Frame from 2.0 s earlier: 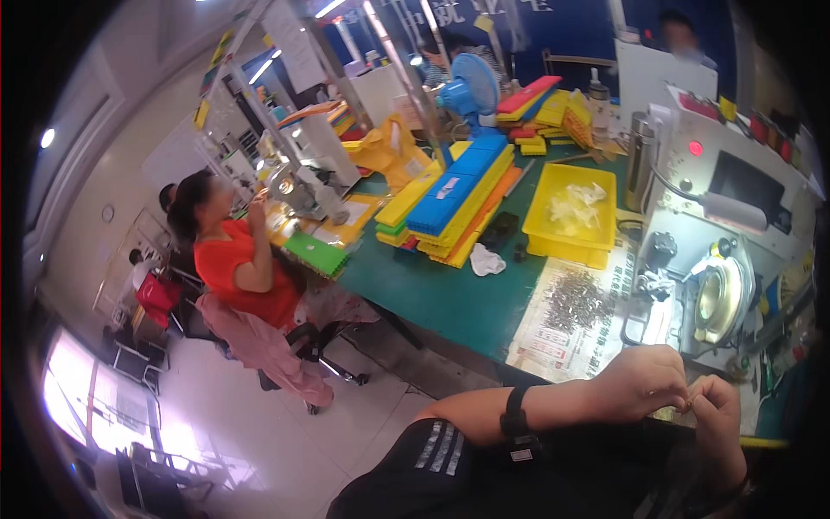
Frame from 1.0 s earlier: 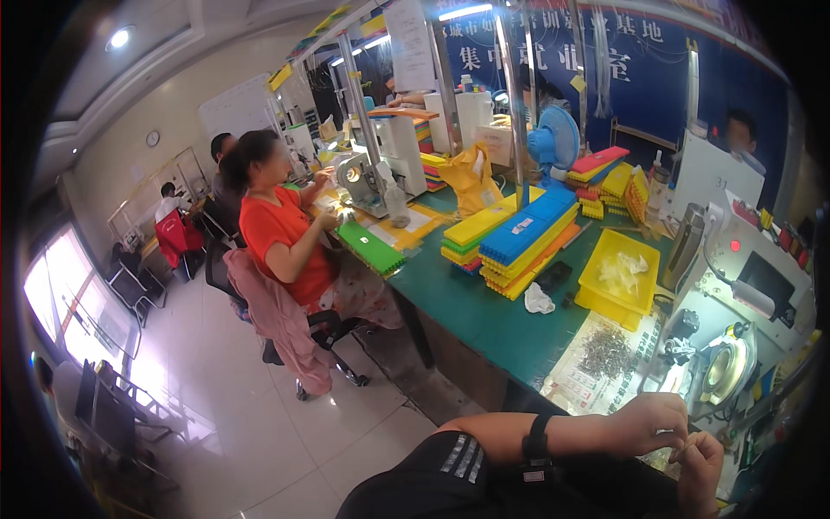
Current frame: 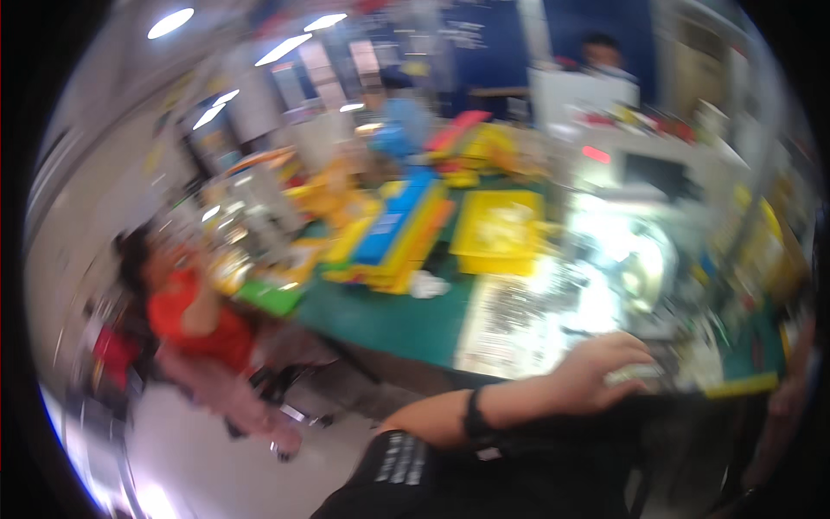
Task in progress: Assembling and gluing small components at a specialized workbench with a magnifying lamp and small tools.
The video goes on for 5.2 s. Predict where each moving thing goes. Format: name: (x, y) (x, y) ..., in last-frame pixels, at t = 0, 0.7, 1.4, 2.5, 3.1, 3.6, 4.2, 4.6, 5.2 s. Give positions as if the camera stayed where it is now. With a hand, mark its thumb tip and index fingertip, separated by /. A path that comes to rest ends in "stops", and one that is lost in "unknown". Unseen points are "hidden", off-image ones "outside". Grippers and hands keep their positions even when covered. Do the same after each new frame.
small fishing hook with thin line: (687, 387) (720, 409) (719, 394) hidden hidden hidden hidden hidden hidden
left hand: (635, 386)/(646, 360) (663, 405)/(696, 378) (657, 408)/(691, 380) (629, 410)/(649, 386) (609, 386)/(622, 364) (597, 379)/(597, 379) (576, 372)/(584, 368) (502, 339)/(505, 333) (518, 337)/(518, 328)
right hand: (796, 392)/(788, 397) (721, 414)/(716, 414) (719, 393)/(715, 396) (738, 407)/(732, 410) (750, 377)/(744, 383) (713, 354)/(702, 363) (706, 228)/(705, 216) unknown

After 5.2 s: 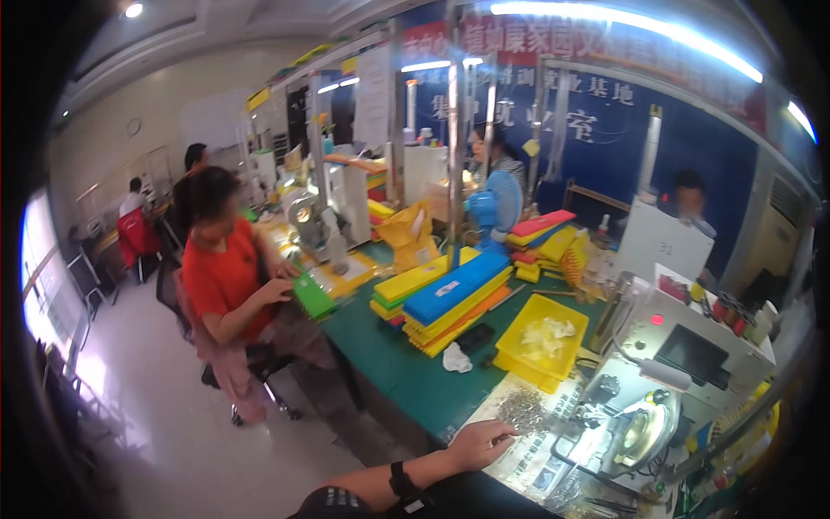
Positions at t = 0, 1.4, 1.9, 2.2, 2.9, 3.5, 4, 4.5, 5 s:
left hand: (510, 440)/(513, 432) (514, 442)/(518, 437) (515, 442)/(518, 438) (514, 443)/(517, 438) (513, 442)/(517, 437) (491, 443)/(493, 439) stops
right hand: (642, 123)/(645, 116) (622, 150)/(620, 149) (638, 144)/(633, 145) (639, 137)/(632, 139) (637, 142)/(628, 145) unknown

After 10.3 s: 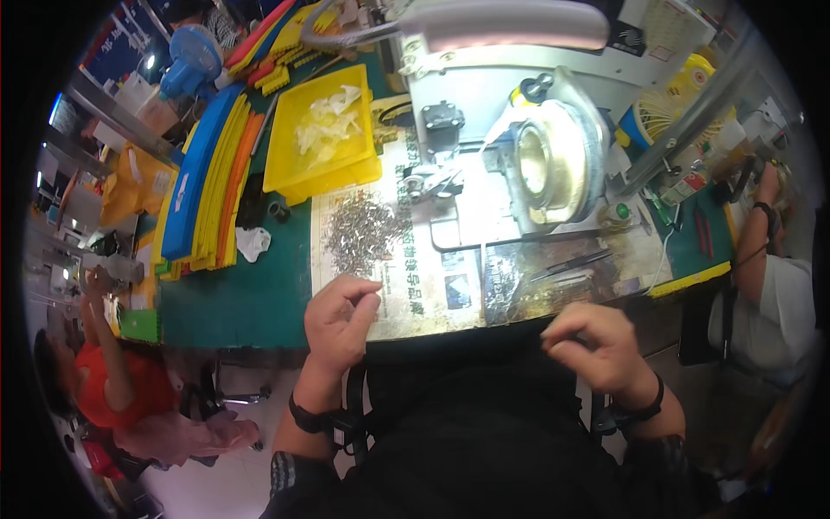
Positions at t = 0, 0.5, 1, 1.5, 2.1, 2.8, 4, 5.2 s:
left hand: (373, 296)/(376, 287) (346, 294)/(348, 288) (338, 293)/(339, 286) (374, 273)/(374, 265) (375, 273)/(375, 265) (373, 276)/(374, 268) stops
right hand: (552, 347)/(551, 336) (425, 333)/(415, 296) (405, 318)/(399, 279) (434, 306)/(419, 268) stops

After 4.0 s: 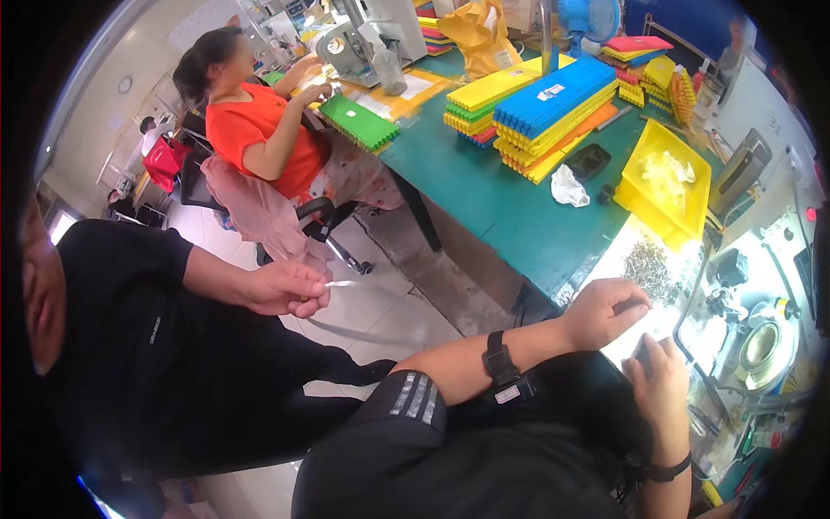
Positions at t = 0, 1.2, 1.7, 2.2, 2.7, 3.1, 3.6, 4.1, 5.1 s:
right hand: (633, 364)/(649, 336) (634, 366)/(650, 336) (632, 366)/(649, 337) (631, 366)/(647, 337) (644, 359)/(650, 354) (650, 357)/(654, 357) (650, 365)/(653, 366) (660, 368)/(666, 368) (715, 326)/(708, 326)

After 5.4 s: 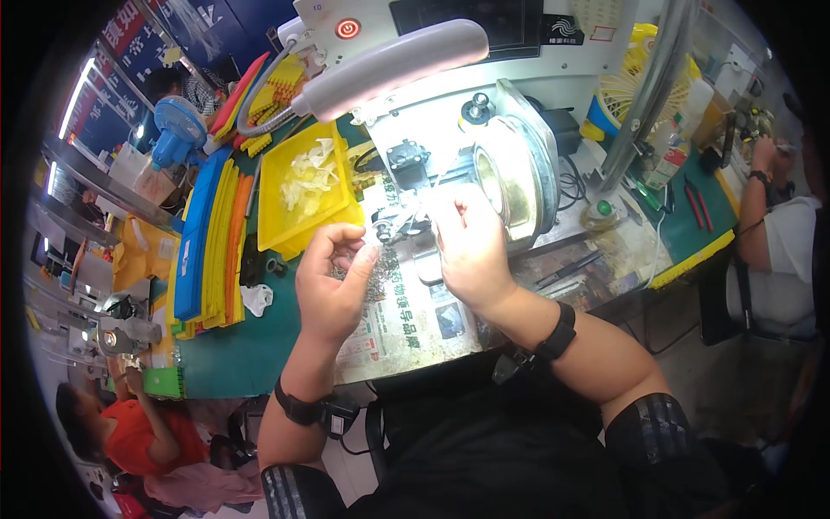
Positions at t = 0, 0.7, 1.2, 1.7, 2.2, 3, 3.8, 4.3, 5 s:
left hand: (369, 247)/(362, 241) (434, 237)/(421, 251) (428, 238)/(414, 249) (407, 243)/(397, 246) (404, 244)/(394, 251) (384, 312)/(377, 276) (422, 334)/(424, 304) (438, 342)/(442, 311) (441, 347)/(447, 316)
right hand: (434, 205)/(434, 209) (472, 189)/(465, 195) (466, 193)/(459, 194) (433, 201)/(435, 205) (431, 201)/(429, 207) (618, 203)/(612, 200) (598, 183)/(593, 188) (577, 223)/(576, 224) (635, 141)/(634, 147)

